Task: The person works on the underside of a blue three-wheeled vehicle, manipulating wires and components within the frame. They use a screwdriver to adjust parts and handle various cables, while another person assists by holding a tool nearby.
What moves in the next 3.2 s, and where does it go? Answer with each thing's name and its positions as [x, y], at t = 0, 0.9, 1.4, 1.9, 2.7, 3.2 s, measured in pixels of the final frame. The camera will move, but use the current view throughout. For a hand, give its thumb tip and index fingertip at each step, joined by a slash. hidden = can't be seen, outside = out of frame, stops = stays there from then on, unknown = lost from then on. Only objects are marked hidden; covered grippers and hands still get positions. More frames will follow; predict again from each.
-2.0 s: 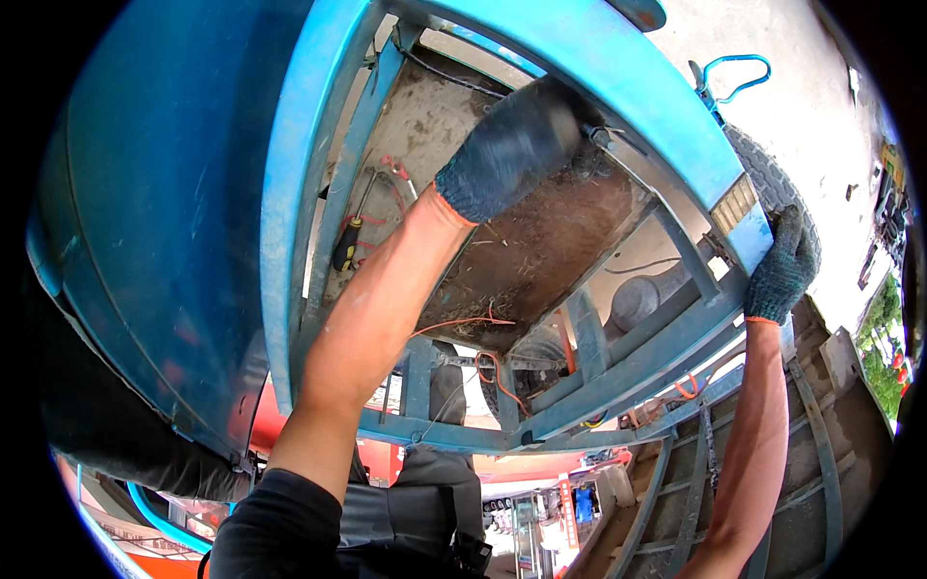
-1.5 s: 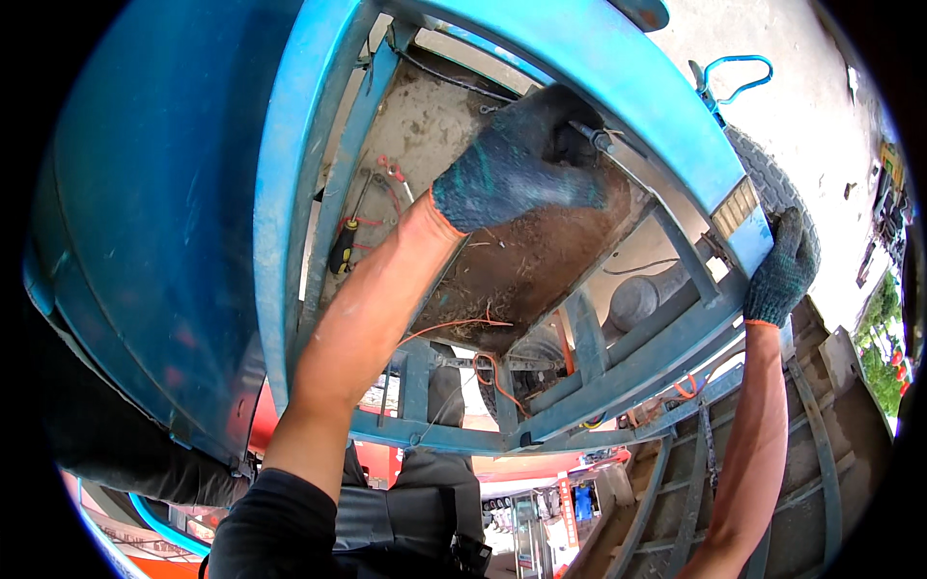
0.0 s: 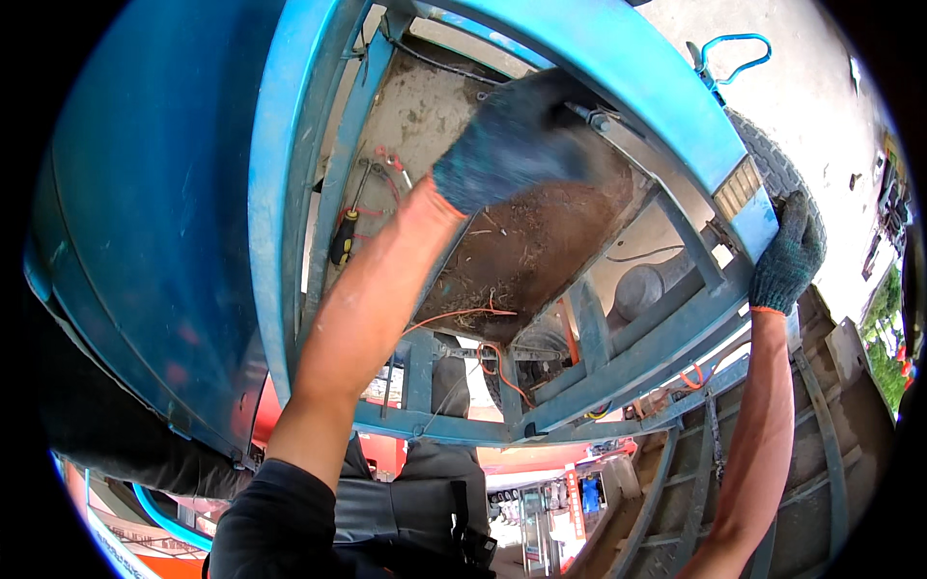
threaded bolt with nut: [591, 117] [596, 124] [596, 124] [593, 127] [579, 118] [568, 114]
left hand: [606, 163]/[604, 106] [617, 181]/[608, 112] [611, 177]/[600, 108] [605, 174]/[602, 105] [616, 150]/[599, 107] [594, 135]/[572, 110]
right hand: [793, 199]/[781, 201] [793, 198]/[782, 200] [792, 196]/[782, 196] [792, 198]/[784, 197] [787, 198]/[782, 191] [774, 189]/[766, 183]

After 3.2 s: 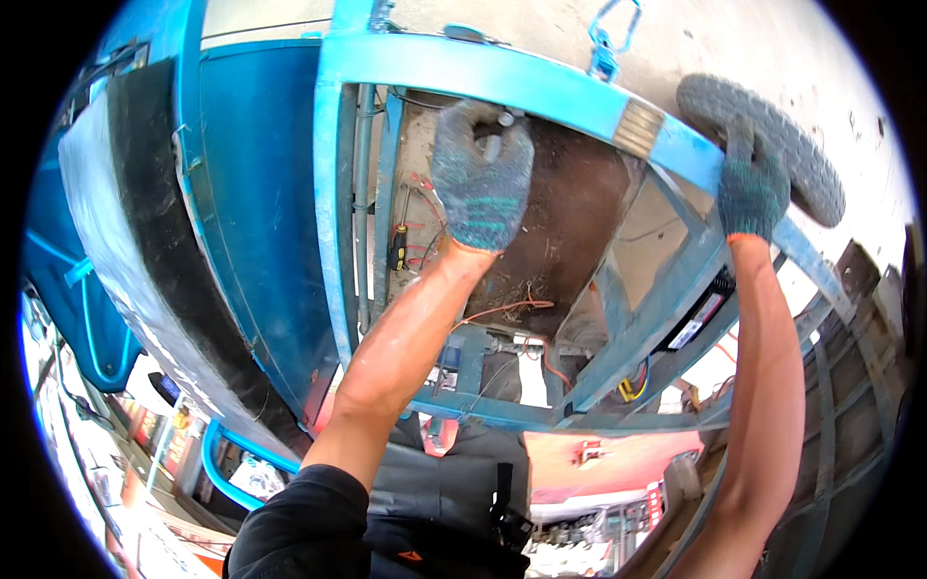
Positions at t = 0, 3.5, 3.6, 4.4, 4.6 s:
threaded bolt with nut: [505, 119] hidden [529, 111] [499, 101] [496, 101]
left hand: [518, 127]/[493, 116] [502, 135]/[489, 124] [479, 146]/[467, 142] [505, 114]/[505, 98] [495, 110]/[495, 94]

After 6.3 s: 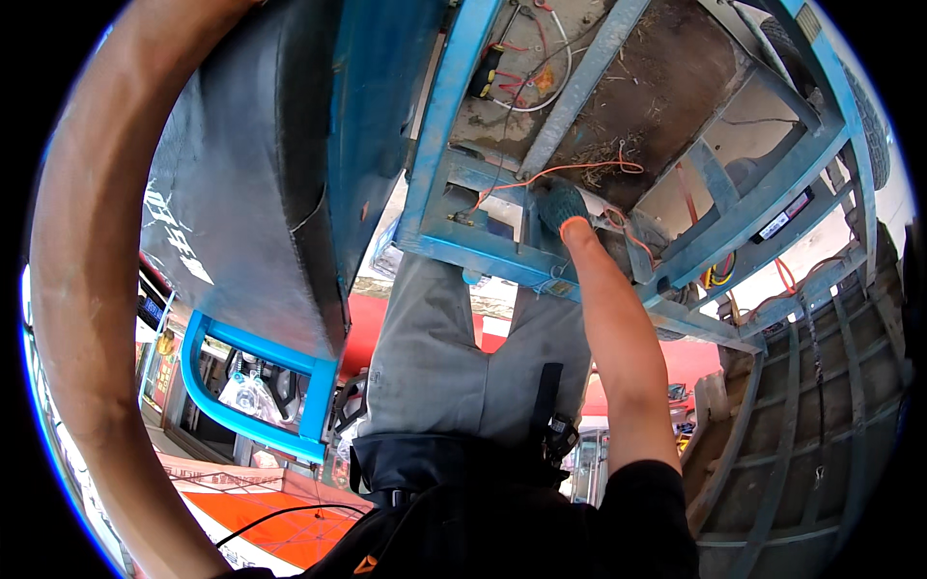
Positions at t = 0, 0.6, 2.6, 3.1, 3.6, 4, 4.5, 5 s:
grey metal hold-down bar: [582, 80] [596, 66] [598, 87] [584, 107] [622, 57] [627, 38] [584, 102] [564, 117]
orange wire: [558, 168] [558, 168] [580, 153] [564, 169] [570, 144] [576, 109] [572, 115] [548, 122]
right hand: [543, 192]/[544, 194] [524, 188]/[528, 187] [538, 163]/[535, 160] [529, 188]/[526, 190] [561, 126]/[552, 121] [565, 106]/[557, 98] [558, 107]/[558, 99] [554, 109]/[548, 96]

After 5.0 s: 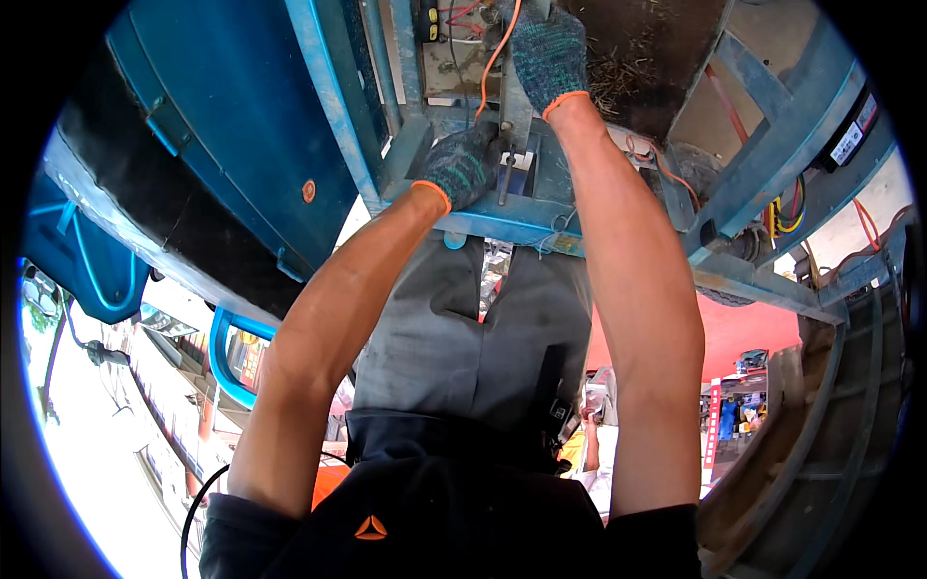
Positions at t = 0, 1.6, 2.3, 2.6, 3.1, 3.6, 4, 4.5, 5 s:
grey metal hold-down bar: [524, 29] outside stops
threaded bolt with nut: [505, 177] [503, 185] [502, 181] hidden hidden hidden hidden [526, 175] [498, 177]
left hand: [506, 141]/[494, 135] [518, 156]/[505, 177] [504, 162]/[498, 160] [495, 155]/[487, 149] [507, 147]/[480, 156] [496, 145]/[475, 150] [475, 143]/[478, 137] [504, 164]/[494, 161] [520, 161]/[493, 161]
right hand: [524, 27]/[513, 15] [553, 141]/[555, 134] [561, 198]/[564, 180] [550, 197]/[554, 190] [543, 199]/[549, 183] [540, 198]/[544, 181] [538, 193]/[544, 178] [552, 199]/[558, 191] [555, 190]/[559, 180]

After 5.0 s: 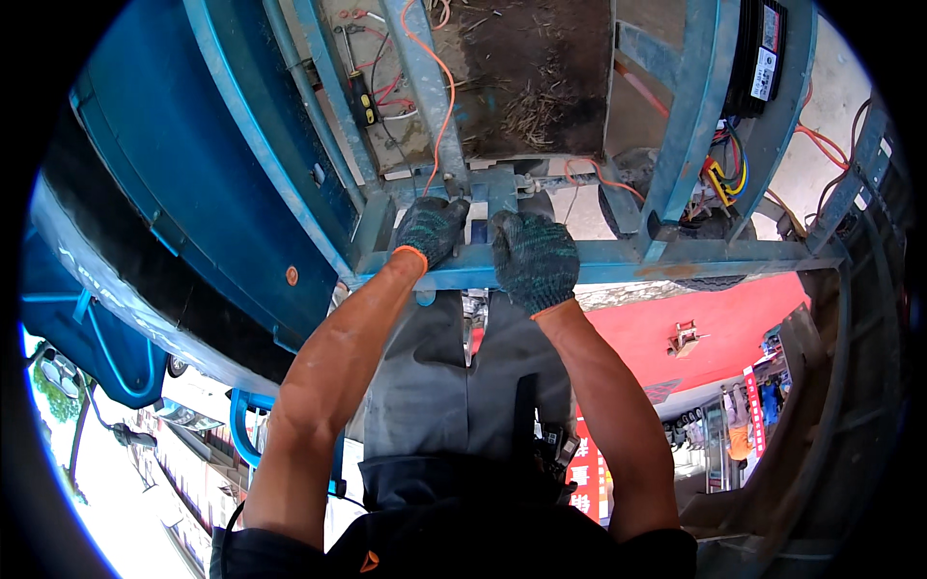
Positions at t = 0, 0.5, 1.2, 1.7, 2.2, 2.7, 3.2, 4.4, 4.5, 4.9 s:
left hand: [473, 213]/[452, 219] [470, 210]/[455, 219] [486, 220]/[460, 222] [466, 220]/[471, 213] [466, 205]/[476, 216] [464, 200]/[473, 213] [471, 210]/[473, 222] stops

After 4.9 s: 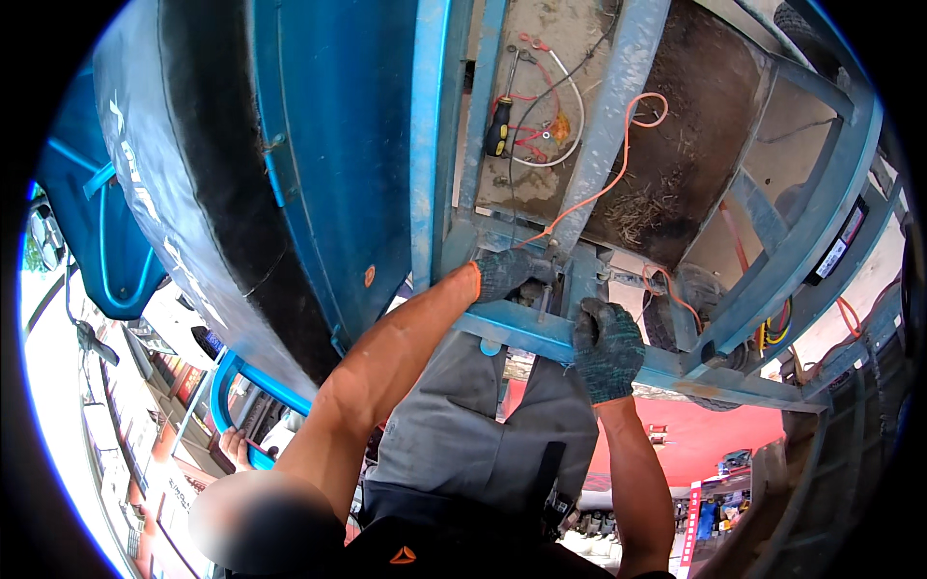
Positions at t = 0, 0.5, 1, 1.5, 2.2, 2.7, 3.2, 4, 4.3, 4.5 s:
left hand: [557, 276]/[550, 289] [558, 286]/[561, 282] [513, 238]/[560, 196] unknown
right hand: [586, 316]/[590, 303] [570, 282]/[572, 273] [553, 270]/[551, 279] [542, 285]/[549, 294] [533, 284]/[544, 292] [538, 289]/[555, 279] [541, 292]/[551, 281] [533, 284]/[549, 280] [533, 292]/[552, 278] [542, 286]/[553, 286]

